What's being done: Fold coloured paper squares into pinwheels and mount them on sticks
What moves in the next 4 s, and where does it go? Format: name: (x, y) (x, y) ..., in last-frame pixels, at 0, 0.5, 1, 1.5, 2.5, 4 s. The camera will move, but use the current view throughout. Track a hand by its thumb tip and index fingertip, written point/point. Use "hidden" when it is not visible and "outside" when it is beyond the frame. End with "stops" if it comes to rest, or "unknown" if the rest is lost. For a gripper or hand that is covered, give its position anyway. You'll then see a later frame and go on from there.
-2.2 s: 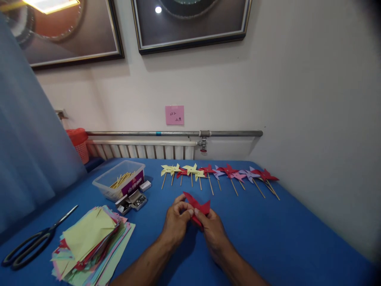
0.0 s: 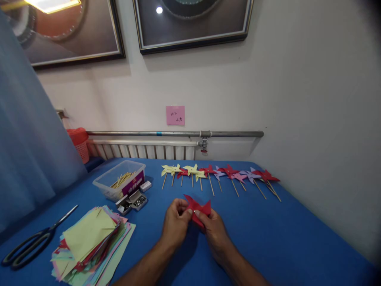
left hand: (192, 208)/(188, 207) (194, 212)/(188, 213) (156, 176)/(156, 175) (132, 165)/(128, 173) (189, 216)/(188, 222) (187, 220)/(188, 220)

